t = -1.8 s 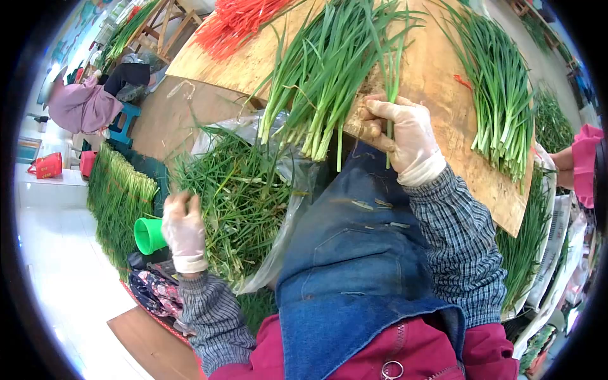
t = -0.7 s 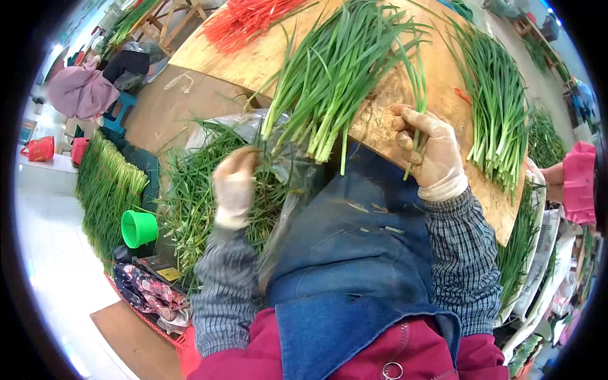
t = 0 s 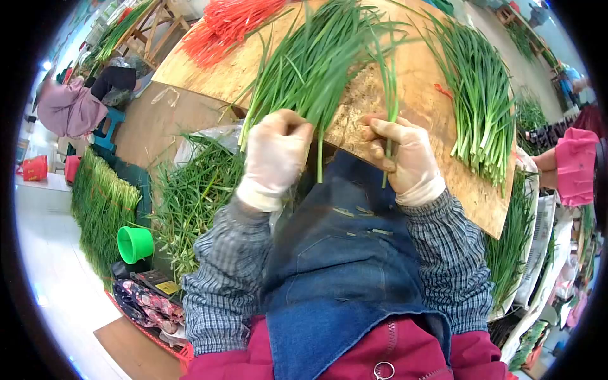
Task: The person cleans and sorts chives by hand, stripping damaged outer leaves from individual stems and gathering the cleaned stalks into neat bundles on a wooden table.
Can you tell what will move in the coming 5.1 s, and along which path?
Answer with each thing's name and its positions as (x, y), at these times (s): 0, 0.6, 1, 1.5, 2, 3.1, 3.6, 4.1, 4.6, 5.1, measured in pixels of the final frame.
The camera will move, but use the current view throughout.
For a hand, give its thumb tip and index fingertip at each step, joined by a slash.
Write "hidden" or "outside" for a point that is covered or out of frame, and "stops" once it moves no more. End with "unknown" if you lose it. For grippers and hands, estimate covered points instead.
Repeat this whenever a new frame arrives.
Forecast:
bunch of green chives: (391, 103) (366, 97) (365, 111) (389, 115) (388, 118) (394, 124) (399, 126) (402, 130) (411, 125) (415, 108)
left hand: (305, 124)/(301, 120) (244, 161)/(243, 164) (314, 174)/(310, 169) (323, 143)/(326, 148) (362, 138)/(364, 146) (344, 150)/(346, 155) (378, 148)/(375, 157) (330, 96)/(333, 93) (318, 198)/(313, 180) (207, 168)/(205, 158)
right hand: (379, 121)/(368, 122) (355, 113)/(346, 117) (357, 133)/(353, 132) (386, 130)/(379, 130) (384, 136)/(379, 134) (387, 136)/(377, 140) (388, 146)/(380, 149) (396, 153)/(387, 157) (416, 141)/(398, 144) (404, 128)/(386, 130)

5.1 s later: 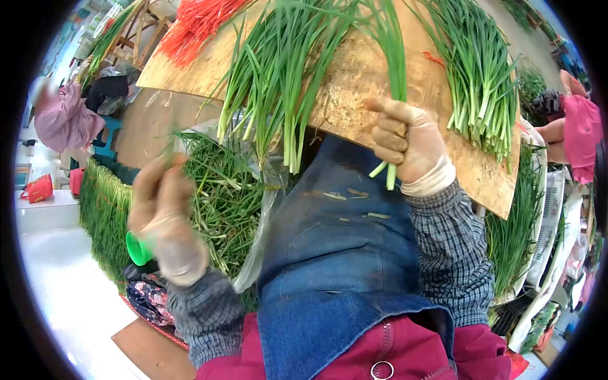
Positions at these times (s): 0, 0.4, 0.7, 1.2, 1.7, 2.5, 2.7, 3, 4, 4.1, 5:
bunch of green chives: (395, 76) (380, 85) (371, 99) (367, 99) (378, 91) (384, 94) (409, 70) (370, 82) (365, 105) (367, 104) (368, 86)
left hand: (172, 168)/(171, 159) (298, 180)/(290, 165) (307, 160)/(301, 159) (293, 153)/(278, 151) (286, 113)/(290, 120) (359, 59)/(356, 50) outside (307, 157)/(288, 164) (312, 165)/(325, 168) (260, 168)/(273, 166) (214, 229)/(213, 225)
right hand: (384, 100)/(365, 104) (370, 106)/(355, 111) (351, 121)/(345, 127) (361, 122)/(357, 123) (366, 136)/(361, 114) (376, 132)/(364, 124) (412, 108)/(389, 102) (363, 106)/(350, 107) (358, 133)/(350, 137) (360, 136)/(352, 138) (359, 115)/(343, 118)

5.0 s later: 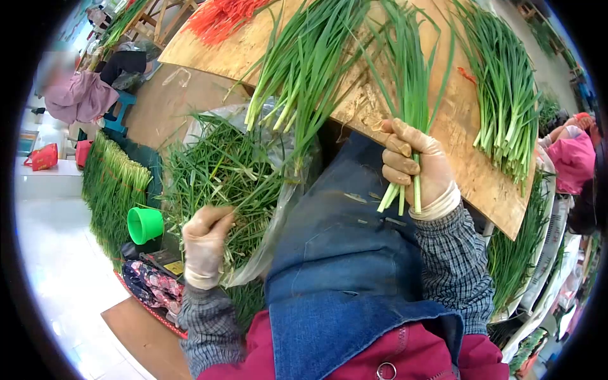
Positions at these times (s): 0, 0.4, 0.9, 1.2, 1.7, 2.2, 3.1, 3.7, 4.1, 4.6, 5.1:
bunch of green chives: (413, 95) (407, 99) (382, 112) (374, 113) (397, 114) (374, 111) (418, 97) (436, 85) (410, 105) (419, 94) (431, 77)
left hand: (231, 218)/(231, 214) (294, 168)/(288, 159) (332, 171)/(338, 180) (332, 170)/(336, 181) (317, 160)/(321, 169) (338, 175)/(334, 179) (201, 177)/(214, 169) (322, 134)/(315, 136) (370, 163)/(368, 166) (222, 175)/(236, 188) (301, 133)/(292, 133)
right hand: (401, 122)/(384, 123) (392, 132)/(373, 131) (352, 152)/(352, 152) (345, 158)/(346, 153) (364, 151)/(369, 150) (349, 151)/(351, 150) (414, 136)/(390, 123) (415, 117)/(404, 116) (380, 136)/(377, 141) (393, 125)/(391, 124) (416, 106)/(402, 106)

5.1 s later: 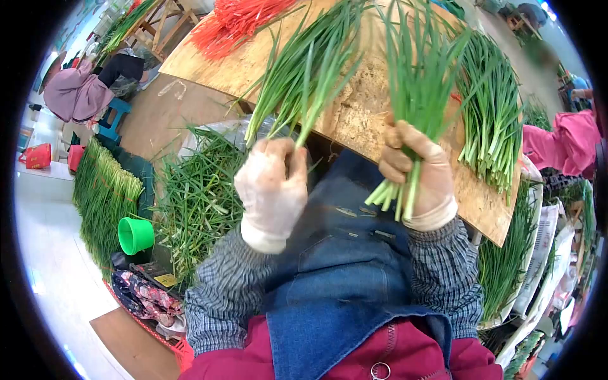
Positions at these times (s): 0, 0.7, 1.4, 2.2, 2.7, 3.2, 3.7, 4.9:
bunch of green chives: (418, 100) (386, 119) (392, 114) (361, 115) (359, 117) (390, 108) (375, 109) (389, 109)
left hand: (300, 150)/(292, 150) (359, 173)/(354, 174) (276, 133)/(270, 127) (333, 171)/(333, 172) (307, 178)/(315, 185) (227, 190)/(230, 179) (297, 151)/(299, 152) (198, 202)/(195, 199)
right hand: (404, 127)/(392, 126) (361, 155)/(360, 156) (386, 147)/(372, 149) (336, 150)/(338, 154) (342, 144)/(334, 145) (378, 138)/(371, 135) (361, 142)/(355, 139) (379, 137)/(371, 129)

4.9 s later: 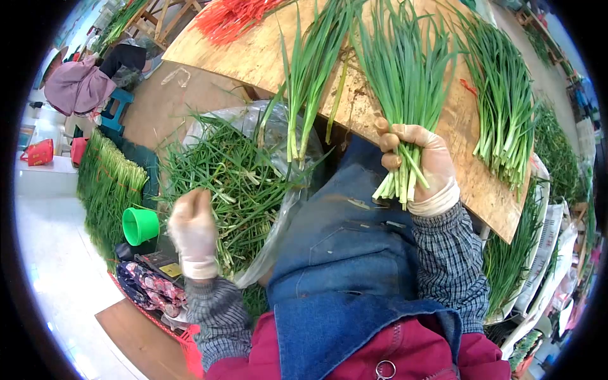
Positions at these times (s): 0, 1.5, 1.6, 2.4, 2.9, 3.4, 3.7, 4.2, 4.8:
bunch of green chives: (410, 100) (394, 110) (400, 110) (403, 101) (392, 104) (397, 110) (390, 110) (419, 104) (394, 105)
left hand: (205, 193)/(202, 190) (357, 158)/(359, 164) (351, 160)/(351, 161) (283, 153)/(276, 153) (339, 183)/(330, 176) (348, 186)/(349, 174) (361, 166)/(360, 170) (256, 181)/(262, 191) (362, 190)/(362, 188)
right hand: (399, 128)/(390, 119) (374, 139)/(367, 139) (381, 135)/(374, 134) (396, 130)/(381, 130) (367, 129)/(363, 131) (371, 137)/(368, 134) (370, 146)/(366, 144) (408, 126)/(399, 123) (370, 139)/(367, 134)

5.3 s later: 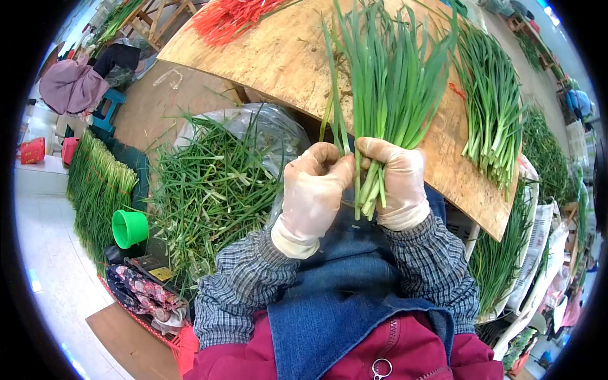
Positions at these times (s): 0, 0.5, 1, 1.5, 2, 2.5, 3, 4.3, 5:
bunch of green chives: (391, 109) (400, 107) (423, 104) (442, 104) (378, 142) (388, 131) (431, 101) (549, 110) (510, 117)
yellowed chive leaf: (330, 103) (330, 103) (330, 103) (326, 73) hidden hidden hidden hidden hidden
left hand: (352, 155)/(350, 161) (281, 179)/(281, 180) (223, 168)/(227, 177) (302, 138)/(305, 132) (341, 175)/(337, 164) (395, 186)/(395, 181) (420, 197)/(420, 162) (574, 113)/(560, 105) (526, 117)/(512, 94)
right hand: (366, 139)/(365, 137) (376, 131)/(374, 138) (405, 121)/(400, 128) (429, 139)/(418, 137) (348, 199)/(346, 182) (360, 220)/(337, 202) (435, 161)/(411, 134) (568, 82)/(556, 78) (524, 104)/(526, 113)

